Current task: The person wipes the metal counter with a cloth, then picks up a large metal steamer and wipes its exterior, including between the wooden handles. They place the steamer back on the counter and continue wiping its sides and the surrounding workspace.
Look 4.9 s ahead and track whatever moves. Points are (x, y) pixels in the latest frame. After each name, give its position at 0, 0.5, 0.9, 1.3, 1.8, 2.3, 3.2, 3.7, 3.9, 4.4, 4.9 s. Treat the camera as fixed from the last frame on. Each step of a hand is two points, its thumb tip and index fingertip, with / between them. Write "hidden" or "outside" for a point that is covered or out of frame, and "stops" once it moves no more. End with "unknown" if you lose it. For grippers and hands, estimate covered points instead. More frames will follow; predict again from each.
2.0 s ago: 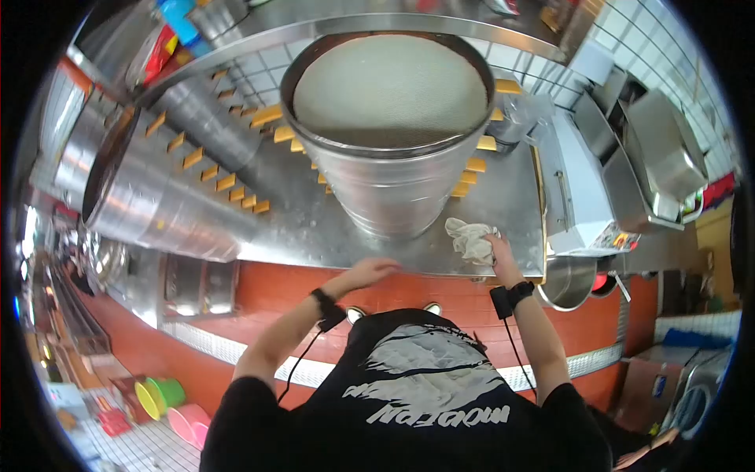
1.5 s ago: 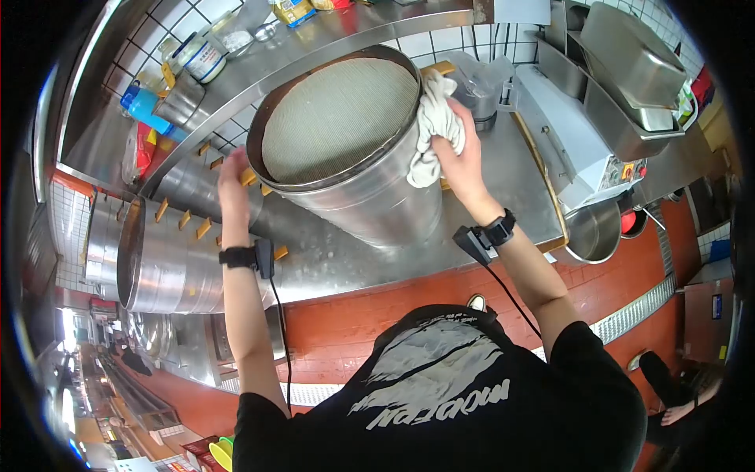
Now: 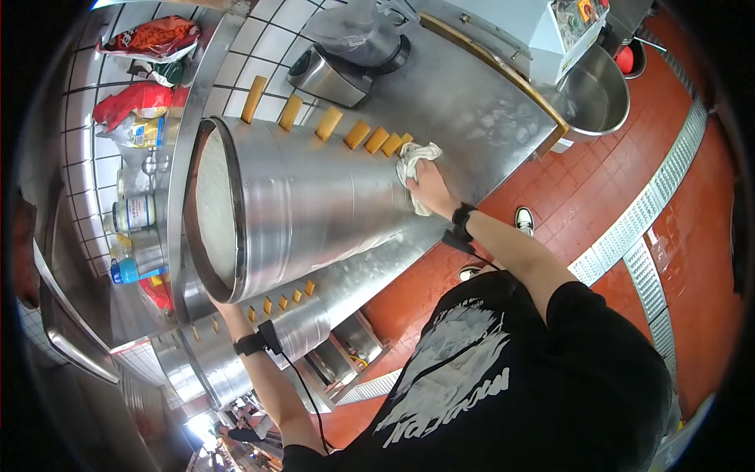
white cleaning cloth: (415, 168) (401, 137) (296, 152) (349, 161) (331, 206) (348, 224) (306, 251) (370, 253) (297, 281) (301, 256) (341, 250)
left hand: (224, 263)/(207, 255) (217, 278)/(217, 268) (218, 273)/(226, 267) (215, 276)/(219, 274) (214, 280)/(214, 278) (220, 282)/(218, 281) (225, 297)/(217, 289) (226, 299)/(218, 290) stops
right hand: (408, 176)/(413, 165) (391, 140)/(395, 133) (288, 160)/(289, 126) (347, 176)/(346, 146) (318, 190)/(322, 160) (342, 218)/(358, 194) (322, 256)/(295, 255) (383, 252)/(376, 250) (299, 279)/(292, 280) (305, 269)/(302, 255) (364, 269)/(361, 272)

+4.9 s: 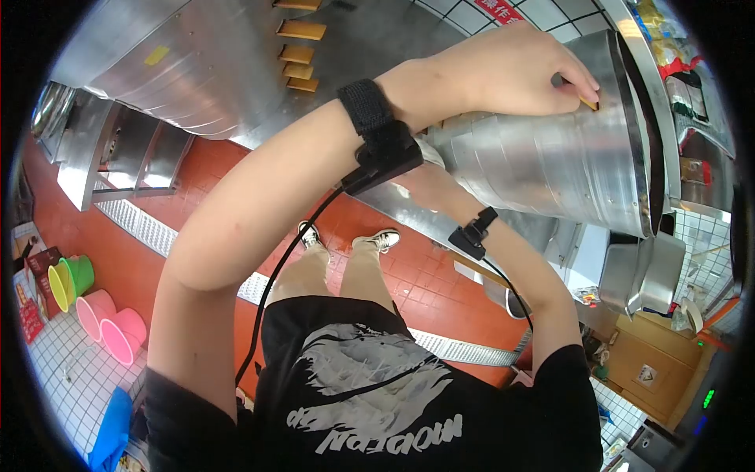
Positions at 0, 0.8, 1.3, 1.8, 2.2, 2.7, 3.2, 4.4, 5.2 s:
white cleaning cloth: (429, 153) (434, 134) (588, 174) (453, 126) (423, 146) (523, 171) (435, 196) (521, 224) (514, 207)
left hand: (570, 98)/(585, 100) (566, 100)/(594, 98) (569, 93)/(592, 98) (571, 96)/(595, 97) (579, 98)/(605, 107) (575, 94)/(604, 107) (566, 87)/(587, 92) (566, 84)/(577, 67) (387, 127)/(385, 135)
right hand: (412, 190)/(400, 183) (413, 149)/(413, 140) (613, 190)/(620, 153) (452, 148)/(452, 127) (425, 167)/(424, 155) (513, 216)/(517, 199) (435, 217)/(436, 207) (516, 229)/(531, 227) (520, 206)/(514, 199)

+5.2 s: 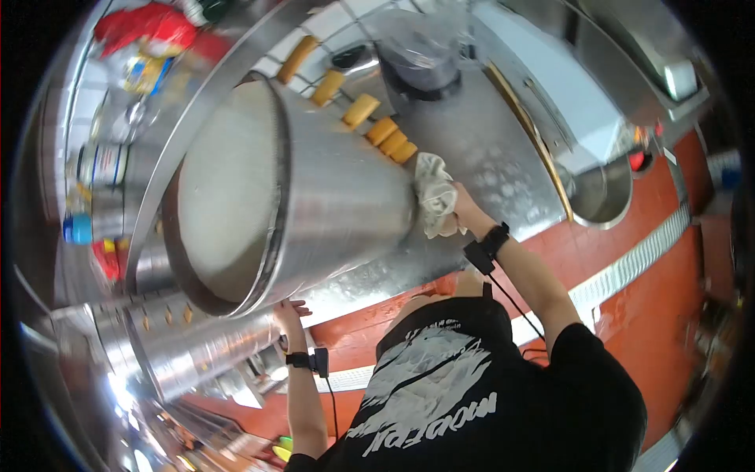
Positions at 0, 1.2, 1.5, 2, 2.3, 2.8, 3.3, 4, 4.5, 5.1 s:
white cleaning cloth: (434, 194) (433, 188) (437, 184) (431, 176) (435, 168) (420, 170) (412, 195) (401, 204) (407, 206) (401, 206)
metal steamer stack with white liner: (289, 195) (289, 195) (280, 199) (272, 200) (275, 205) (280, 198) (274, 201) (265, 163) (260, 166) (255, 207)
left hand: (286, 295)/(295, 292) (308, 278)/(299, 274) (308, 262)/(303, 256) (310, 263)/(309, 260) (306, 265)/(306, 262) (309, 280)/(314, 272) (333, 276)/(330, 268) (280, 208)/(264, 200) (281, 204)/(276, 202) (293, 322)/(294, 314)
right hand: (434, 187)/(428, 187) (412, 163)/(410, 151) (420, 158)/(415, 147) (419, 154)/(404, 137) (432, 147)/(420, 134) (413, 169)/(408, 151) (395, 191)/(396, 176) (394, 215)/(389, 198) (404, 214)/(406, 189) (399, 218)/(397, 195)

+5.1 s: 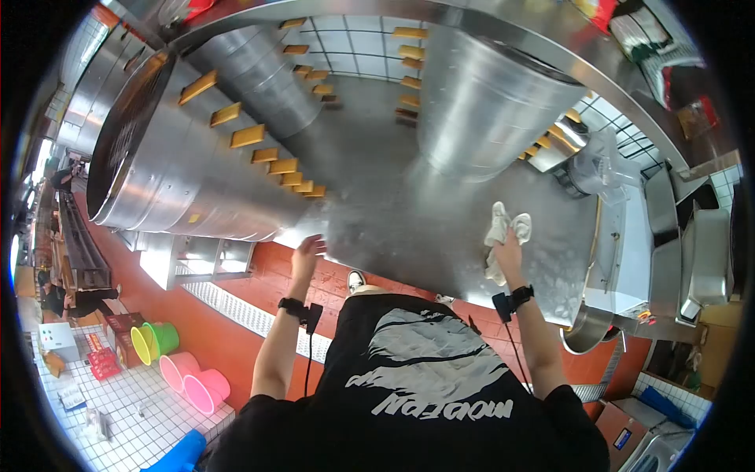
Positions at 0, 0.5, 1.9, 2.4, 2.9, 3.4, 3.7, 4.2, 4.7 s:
white cleaning cloth: (503, 234) (342, 215) (411, 220) (355, 215) (409, 234) (475, 255) (505, 240) (556, 280) (536, 280)
metal steamer stack with dark slatted tray: (183, 165) (191, 160) (180, 174) (188, 164) (228, 176) (351, 182) (423, 190) (505, 207) (505, 207)
left hand: (315, 243)/(321, 235) (196, 211)/(202, 205) (182, 217)/(186, 214) (190, 214)/(195, 212) (211, 221)/(217, 219) (284, 215)/(289, 215) (327, 235)/(329, 235) (367, 256)/(362, 253) (360, 245)/(363, 239)
right hand: (494, 241)/(506, 224) (321, 205)/(329, 179) (396, 208)/(410, 195) (318, 198)/(320, 185) (380, 226)/(388, 215) (452, 245)/(458, 240) (500, 252)/(506, 241) (537, 284)/(554, 276) (538, 277)/(552, 272)

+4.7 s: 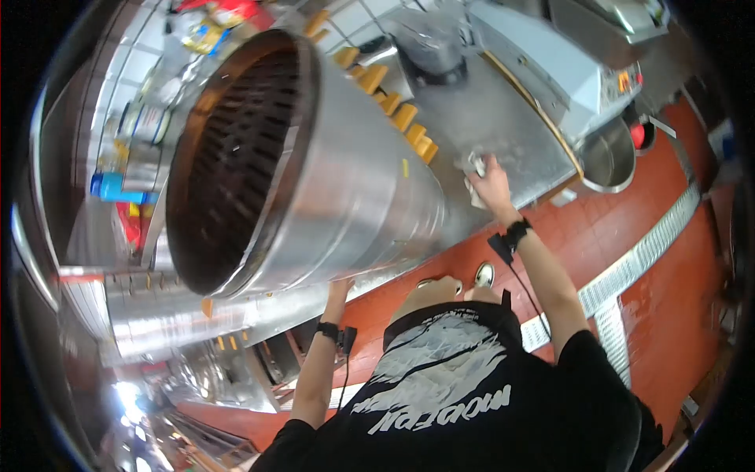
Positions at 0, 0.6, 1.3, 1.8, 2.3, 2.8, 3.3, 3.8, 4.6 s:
white cleaning cloth: (475, 175) (373, 87) (409, 118) (353, 64) (443, 170) (436, 166) (347, 108) (449, 200) (355, 170)
left hand: (348, 278)/(350, 272) (172, 277)/(180, 256) (200, 272)/(188, 270) (200, 276)/(189, 266) (204, 294)/(194, 286) (202, 297)/(193, 286) (187, 278)/(180, 266) (185, 285)/(176, 269) (232, 283)/(242, 261)
right hand: (472, 171)/(484, 153) (390, 91)/(369, 54) (410, 113)/(397, 89) (374, 77)/(362, 53) (444, 182)/(446, 174) (438, 166)/(435, 160) (361, 183)/(348, 167) (450, 198)/(453, 178) (339, 136)/(322, 94)

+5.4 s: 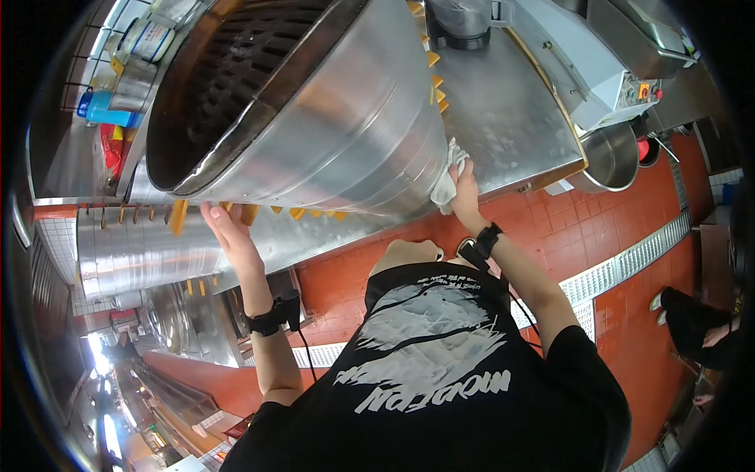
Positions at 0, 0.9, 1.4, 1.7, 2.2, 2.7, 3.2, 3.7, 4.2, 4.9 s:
white cleaning cloth: (448, 175) (436, 49) (426, 187) (438, 199) (310, 141) (432, 202) (194, 223) (397, 217) (222, 230) (363, 219)
left hand: (209, 211)/(209, 190) (228, 212)/(221, 194) (130, 231)/(135, 198) (161, 205)/(150, 183) (159, 197)/(155, 174) (162, 202)/(151, 179) (161, 221)/(157, 187) (167, 219)/(160, 186) (172, 213)/(165, 179) (164, 223)/(166, 183)
right hand: (450, 166)/(462, 160) (434, 64)/outside (419, 212)/(410, 181) (455, 207)/(432, 200) (329, 186)/(278, 198) (431, 229)/(417, 226) (222, 241)/(190, 245) (394, 233)/(384, 231) (226, 231)/(208, 226) (373, 231)/(369, 224)

